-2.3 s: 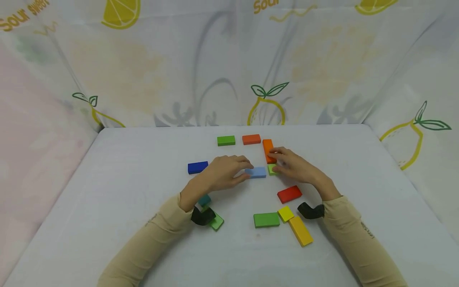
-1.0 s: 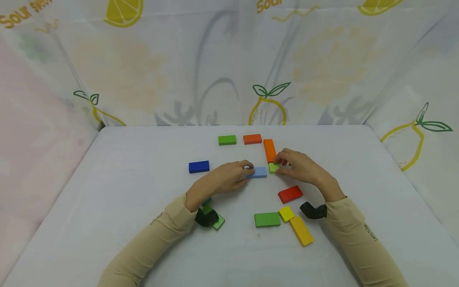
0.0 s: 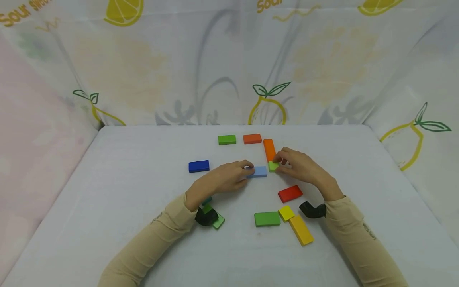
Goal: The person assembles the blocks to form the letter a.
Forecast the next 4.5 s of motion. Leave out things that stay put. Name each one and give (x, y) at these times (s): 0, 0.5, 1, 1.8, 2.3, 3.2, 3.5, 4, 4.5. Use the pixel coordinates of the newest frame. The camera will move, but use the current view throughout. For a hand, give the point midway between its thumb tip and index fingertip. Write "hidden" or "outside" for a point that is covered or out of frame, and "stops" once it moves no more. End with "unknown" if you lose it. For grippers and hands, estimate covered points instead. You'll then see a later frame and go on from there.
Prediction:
left hand: (247, 178) (247, 178) (248, 178) (245, 174) (249, 169) (252, 172) stops
right hand: (272, 168) (272, 168) (272, 168) (275, 163) (278, 166) (286, 190) (286, 194) stops

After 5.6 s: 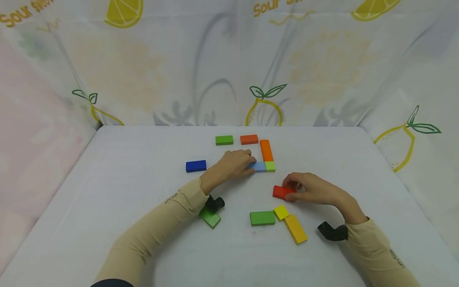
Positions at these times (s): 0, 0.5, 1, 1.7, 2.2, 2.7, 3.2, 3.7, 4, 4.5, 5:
red block: (284, 193) (283, 193) (280, 190) (279, 189) (279, 188) (278, 187) (277, 185) (276, 183) stops
left hand: (251, 168) (252, 167) (229, 155) (203, 157) (197, 161) stops
right hand: (281, 195) (279, 195) (278, 192) (277, 190) (276, 188) (276, 186) stops

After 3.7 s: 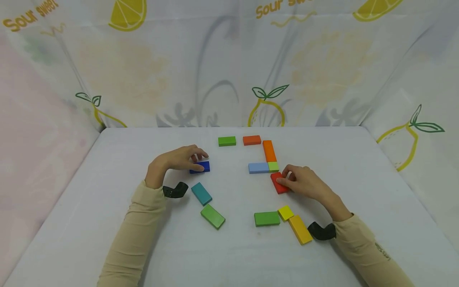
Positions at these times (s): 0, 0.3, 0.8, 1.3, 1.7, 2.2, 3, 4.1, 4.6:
dark blue block: (200, 167) (200, 167) (200, 167) (200, 167) (201, 167) (207, 167) (212, 168) (220, 168) (225, 168)
left hand: (200, 164) (201, 165) (202, 165) (202, 165) (204, 166) (208, 167) (213, 168) (216, 169) (221, 170)
right hand: (277, 180) (276, 181) (277, 183) (277, 183) (277, 183) (278, 183) (279, 181) (282, 190) (282, 206)

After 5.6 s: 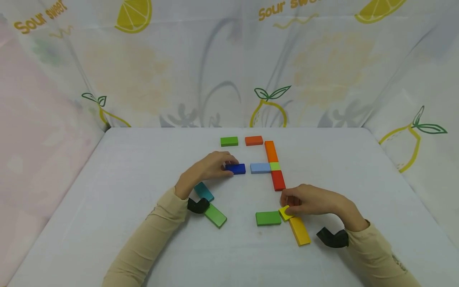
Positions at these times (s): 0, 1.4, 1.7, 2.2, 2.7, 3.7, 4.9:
small yellow square block: (286, 213) (287, 207) (287, 205) (285, 202) (284, 200) stops
left hand: (231, 171) (236, 173) (237, 172) (237, 172) (237, 167) (223, 150) (248, 135)
right hand: (283, 212) (285, 206) (288, 205) (287, 203) (286, 202) (292, 186) (260, 137)

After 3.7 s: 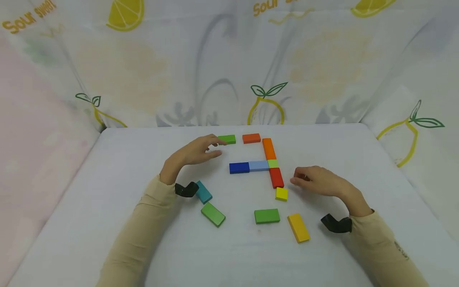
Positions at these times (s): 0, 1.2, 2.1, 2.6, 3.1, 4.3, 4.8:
left hand: (220, 149) (245, 133) (225, 141) (224, 140) (223, 141) stops
right hand: (290, 184) (257, 135) (246, 140) (248, 141) stops

